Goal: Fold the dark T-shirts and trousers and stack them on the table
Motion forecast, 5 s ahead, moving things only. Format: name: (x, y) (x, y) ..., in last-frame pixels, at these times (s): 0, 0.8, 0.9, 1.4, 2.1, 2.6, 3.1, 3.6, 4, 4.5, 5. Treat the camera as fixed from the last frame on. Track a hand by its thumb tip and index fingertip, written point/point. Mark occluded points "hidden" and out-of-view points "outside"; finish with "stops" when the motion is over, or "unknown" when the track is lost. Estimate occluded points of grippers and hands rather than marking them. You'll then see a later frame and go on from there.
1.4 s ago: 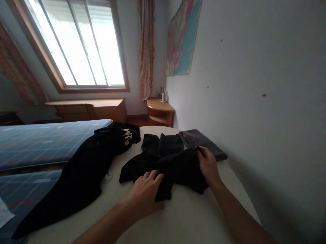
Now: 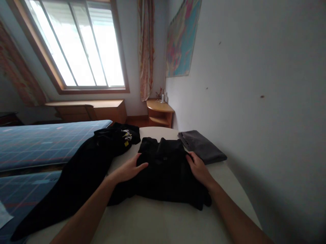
black T-shirt with large grey Nike logo: (164, 175) (161, 186) (161, 188) (161, 191) (160, 176) (161, 178) (158, 170) (159, 168) (160, 168) (161, 151) (160, 136)
left hand: (146, 163)/(144, 156) (138, 151)/(134, 149) (140, 157)/(135, 151) (137, 186)/(143, 161) (136, 156)/(132, 144) (131, 181)/(135, 175) (122, 143)/(120, 141) (129, 167)/(122, 161) (129, 167)/(135, 166) (125, 140)/(123, 137) (123, 138)/(112, 121)
right hand: (186, 155)/(183, 155) (190, 153)/(187, 150) (189, 155)/(187, 148) (188, 187)/(179, 168) (188, 161)/(191, 144) (187, 174)/(187, 173) (195, 149)/(197, 151) (188, 159)/(193, 148) (190, 160)/(191, 158) (191, 148)/(196, 135) (201, 132)/(220, 118)

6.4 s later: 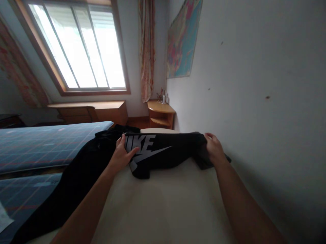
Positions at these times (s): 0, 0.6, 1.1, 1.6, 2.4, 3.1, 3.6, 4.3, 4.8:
black T-shirt with large grey Nike logo: (164, 151) (161, 157) (160, 160) (160, 160) (160, 173) (164, 169) (164, 170) (164, 171) (164, 173)
left hand: (136, 147)/(126, 133) (135, 170)/(127, 152) (127, 167)/(121, 157) (121, 164)/(116, 154) (123, 170)/(125, 164) (145, 199)/(149, 192) (145, 189)/(147, 190) (144, 193)/(147, 191) (143, 203)/(151, 198)
right hand: (204, 134)/(203, 134) (185, 162)/(182, 157) (192, 163)/(192, 156) (206, 155)/(205, 152) (185, 179)/(184, 176) (174, 185)/(169, 185) (173, 193)/(169, 190) (173, 199)/(171, 200) (172, 198)/(166, 190)

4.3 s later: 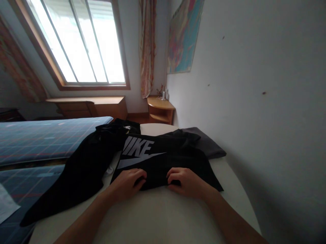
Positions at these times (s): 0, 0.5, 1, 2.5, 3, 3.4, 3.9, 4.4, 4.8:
black T-shirt with large grey Nike logo: (162, 161) (162, 163) (166, 179) (161, 196) (162, 191) (164, 192) (167, 194) (166, 198) (165, 199)
left hand: (143, 181)/(146, 180) (142, 189)/(150, 185) (149, 207)/(154, 206) (152, 166)/(146, 166) (145, 162)/(149, 159) (148, 164)/(153, 166) (154, 167)/(153, 168) (153, 173)/(155, 173) (153, 176)/(154, 174)
right hand: (170, 186)/(168, 187) (169, 185)/(164, 179) (174, 243)/(167, 243) (165, 171)/(165, 168) (171, 148)/(174, 146) (178, 154)/(181, 152) (181, 146)/(185, 152) (181, 163)/(184, 163) (183, 165)/(178, 161)

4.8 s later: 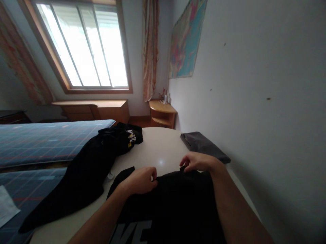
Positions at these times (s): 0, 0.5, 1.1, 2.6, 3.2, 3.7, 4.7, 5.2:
black T-shirt with large grey Nike logo: (167, 208) (167, 199) (165, 201) (161, 195) (159, 196) (160, 197) (156, 202) (157, 203)
left hand: (155, 183)/(155, 181) (150, 160)/(149, 167) (140, 181)/(143, 175) (125, 151)/(124, 152) (135, 156)/(132, 145) (149, 167)/(148, 158) (162, 170)/(161, 161) (166, 177)/(166, 164)
right hand: (185, 172)/(180, 167) (183, 138)/(181, 137) (186, 137)/(183, 136) (187, 139)/(185, 137) (180, 159)/(180, 156) (176, 182)/(177, 167) (182, 162)/(183, 164) (209, 149)/(214, 143)

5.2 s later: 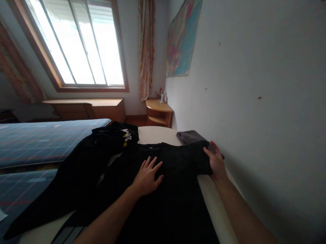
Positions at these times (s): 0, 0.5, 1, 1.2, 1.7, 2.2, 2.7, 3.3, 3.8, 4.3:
left hand: (161, 176)/(162, 162) (160, 172)/(159, 159) (161, 172)/(164, 164) (159, 168)/(163, 167) (161, 174)/(165, 172) (161, 173)/(165, 166) (163, 172)/(166, 164) (163, 172)/(166, 164) (164, 175)/(166, 164) (165, 176)/(165, 162)
right hand: (203, 147)/(208, 141) (177, 159)/(178, 148) (177, 182)/(173, 170) (178, 181)/(177, 176) (185, 169)/(179, 165) (180, 167)/(180, 159) (168, 158)/(168, 151) (175, 151)/(172, 148) (178, 145)/(175, 147) (166, 156)/(170, 149)

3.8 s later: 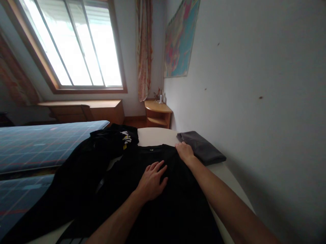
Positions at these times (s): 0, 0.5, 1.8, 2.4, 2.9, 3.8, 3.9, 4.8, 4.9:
black T-shirt with large grey Nike logo: (154, 206) (154, 206) (154, 201) (155, 200) (153, 199) (151, 199) stops
left hand: (166, 179)/(168, 167) (167, 179)/(167, 165) (168, 170)/(168, 158) (169, 170)/(170, 160) (166, 161)/(165, 150) (161, 162)/(160, 152) (160, 162)/(159, 152) (158, 160)/(158, 150) (158, 159)/(159, 149)
right hand: (179, 147)/(176, 149) (167, 159)/(171, 151) (180, 158)/(178, 155) (190, 167)/(193, 171) (178, 172)/(176, 170) (173, 195)/(168, 180) (173, 200)/(166, 182) (172, 219)/(159, 207) (174, 215)/(158, 207)

